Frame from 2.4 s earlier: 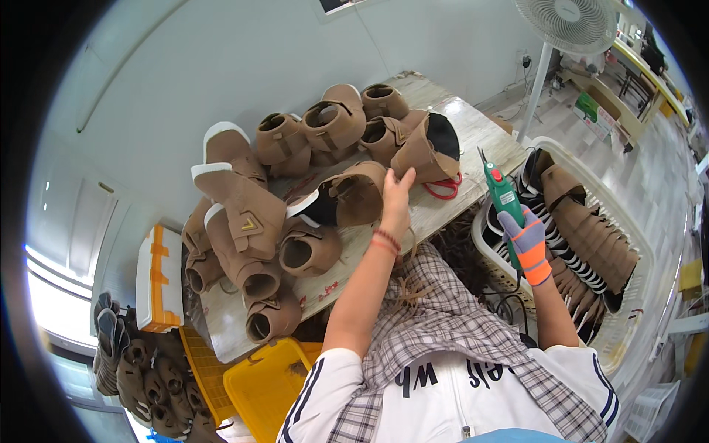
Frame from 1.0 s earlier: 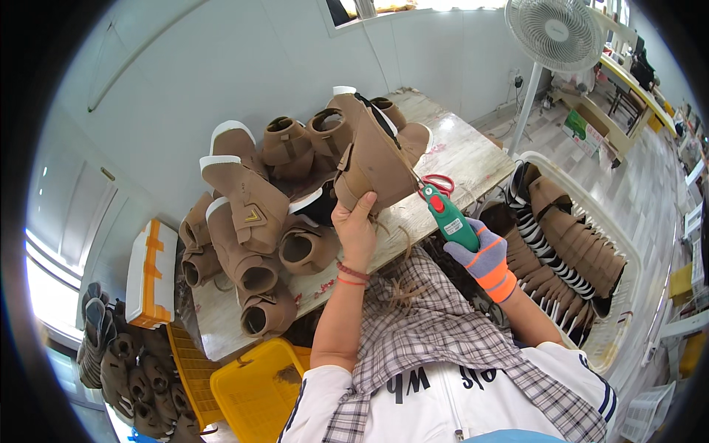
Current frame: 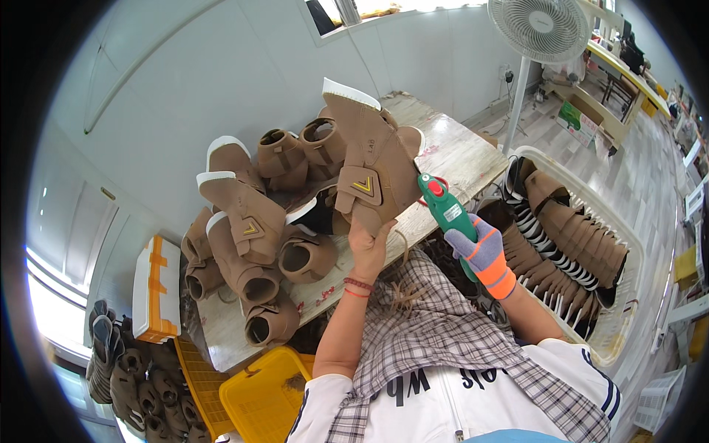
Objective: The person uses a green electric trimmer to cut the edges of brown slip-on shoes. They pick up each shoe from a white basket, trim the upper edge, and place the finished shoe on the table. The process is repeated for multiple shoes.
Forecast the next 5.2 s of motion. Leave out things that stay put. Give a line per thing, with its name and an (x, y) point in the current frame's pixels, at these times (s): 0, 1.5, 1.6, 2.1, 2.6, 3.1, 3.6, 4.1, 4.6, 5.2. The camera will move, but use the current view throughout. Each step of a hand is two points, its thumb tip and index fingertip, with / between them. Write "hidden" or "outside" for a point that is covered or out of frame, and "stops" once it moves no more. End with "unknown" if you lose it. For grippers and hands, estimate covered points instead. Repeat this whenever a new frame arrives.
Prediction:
green electric trimmer: (448, 210) (456, 230) (458, 229) (455, 220) (443, 193) (460, 160) (469, 151) stops
brown shoe upper: (372, 161) (357, 186) (358, 185) (366, 174) (361, 150) (291, 168) (284, 144) (283, 147) (294, 145) (294, 145)
brown shoe upper: (545, 189) (545, 189) (545, 189) (545, 189) (545, 189) (545, 189) (545, 189) (544, 190) (557, 223) (543, 227)
left hand: (393, 225)/(386, 217) (303, 174)/(318, 165) (306, 174)/(320, 166) (318, 166)/(331, 156) (350, 177)/(352, 159) (293, 222)/(282, 226) (290, 205)/(276, 187) (275, 200)/(260, 186) (314, 211)/(303, 192) (388, 224)/(390, 208)
right hand: (445, 235)/(451, 225) (456, 258)/(472, 226) (456, 257)/(471, 225) (449, 250)/(464, 217) (439, 220)/(448, 198) (451, 175)/(466, 171) (503, 162)/(510, 159) (539, 190)/(543, 193) (553, 244)/(565, 244) (541, 249)/(551, 241)

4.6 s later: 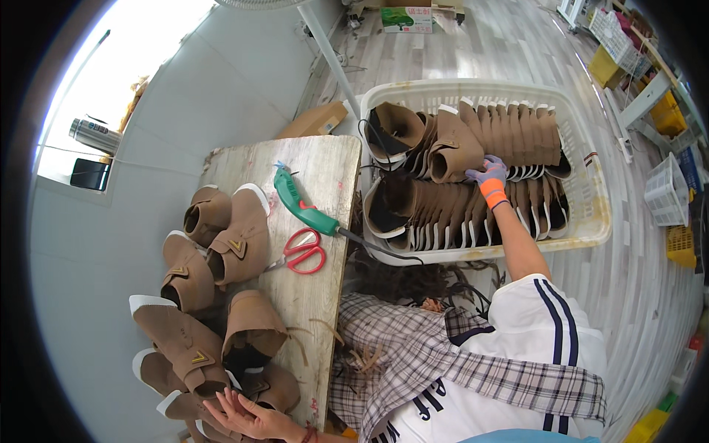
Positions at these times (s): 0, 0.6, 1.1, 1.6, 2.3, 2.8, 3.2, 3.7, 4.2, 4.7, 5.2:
green electric trimmer: (297, 202) (297, 202) (297, 202) (297, 202) (286, 215) (311, 192) (307, 319) (312, 384) (302, 409) (290, 408) (287, 399)
brown shoe upper: (454, 150) (443, 168) (371, 259) (243, 334) (266, 359) (246, 398) (247, 393) (253, 401) (250, 409) (236, 417) (233, 397)
brown shoe upper: hidden hidden (420, 192) (277, 273) (279, 250) stops
left hand: (236, 401)/(218, 395) (283, 367)/(272, 355) (375, 317)/(364, 301) (283, 388)/(266, 368) (283, 403)/(267, 386) (235, 434)/(223, 420) (232, 427)/(224, 413) (235, 430)/(230, 416) (239, 438)/(230, 420) (272, 430)/(249, 423) (291, 401)/(283, 397)
right hand: (466, 174)/(478, 162) (457, 190)/(462, 174) (395, 297)/(396, 277) (301, 372)/(289, 366) (294, 210)/(297, 189) (319, 197)/(329, 195) (341, 313)/(325, 284) (353, 359)/(317, 347) (342, 386)/(307, 368) (330, 397)/(302, 370) (325, 390)/(303, 361)

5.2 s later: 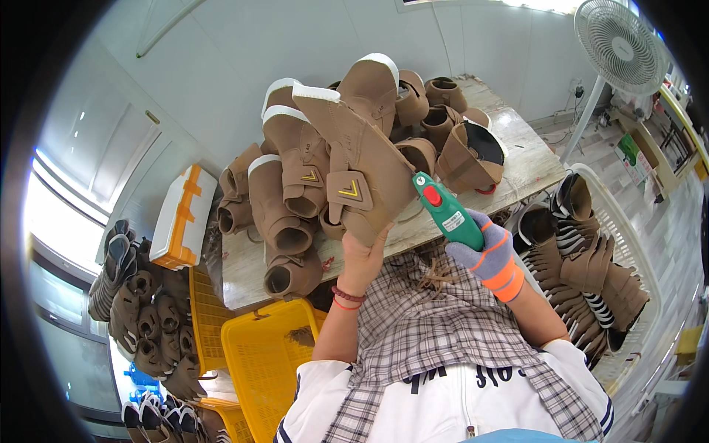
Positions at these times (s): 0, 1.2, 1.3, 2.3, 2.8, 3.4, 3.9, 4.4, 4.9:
green electric trimmer: (448, 213) (461, 199) (501, 192) (557, 221) (526, 217) (514, 206) (535, 203) (536, 200) (520, 231)
brown shoe upper: (360, 166) (365, 178) (289, 180) (243, 265) stops
brown shoe upper: (471, 157) (471, 157) (471, 157) (471, 157) (467, 160) (455, 152) (459, 156) (462, 159) (416, 164)
left hand: (388, 229)/(389, 218) (368, 255)/(373, 246) (296, 262)/(289, 252) (440, 177)/(444, 177) (461, 182)/(460, 170) (460, 210)/(459, 202) (452, 222)/(454, 209) (449, 219)/(445, 203) (365, 141)/(381, 136)
right hand: (447, 249)/(458, 215) (462, 232)/(469, 206) (498, 224)/(502, 209) (548, 240)/(555, 234) (517, 242)/(534, 226) (505, 234)/(516, 220) (527, 226)/(530, 219) (527, 222)/(531, 215) (512, 258)/(532, 230)

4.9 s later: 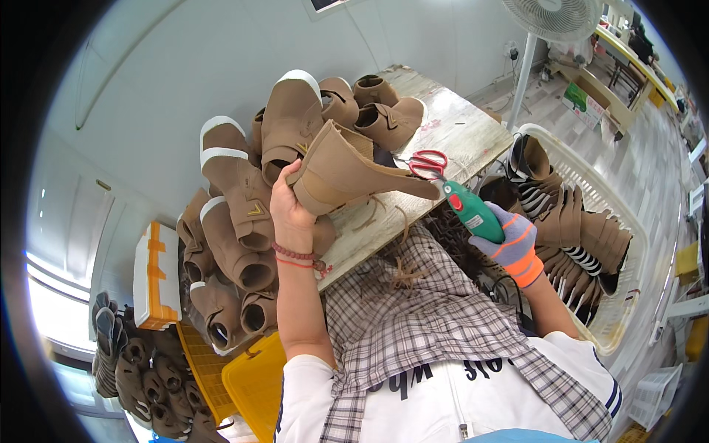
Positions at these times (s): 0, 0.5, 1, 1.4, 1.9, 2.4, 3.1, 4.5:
green electric trimmer: (473, 212) (462, 216) (464, 201) (475, 145) (451, 130) (451, 130) (451, 130) (481, 136)
brown shoe upper: (352, 172) (366, 173) (384, 153) (258, 98) (236, 128) (230, 137) stops
nested stack of brown shoe uppers: (559, 218) (559, 218) (559, 218) (559, 218) (559, 218) (555, 224) (515, 187) (327, 223)
left hand: (296, 162)/(311, 153) (320, 161)/(332, 153) (360, 158)/(366, 141) (261, 154)/(246, 157) (222, 141)/(214, 113) (226, 162)/(217, 148) (467, 237)/(460, 204) (266, 258)/(272, 239)
right hand: (473, 240)/(487, 206) (464, 243)/(478, 209) (460, 234)/(475, 203) (466, 158)/(484, 152) (472, 138)/(481, 126) (549, 235)/(562, 234) (522, 208)/(526, 196) (478, 163)/(482, 159)

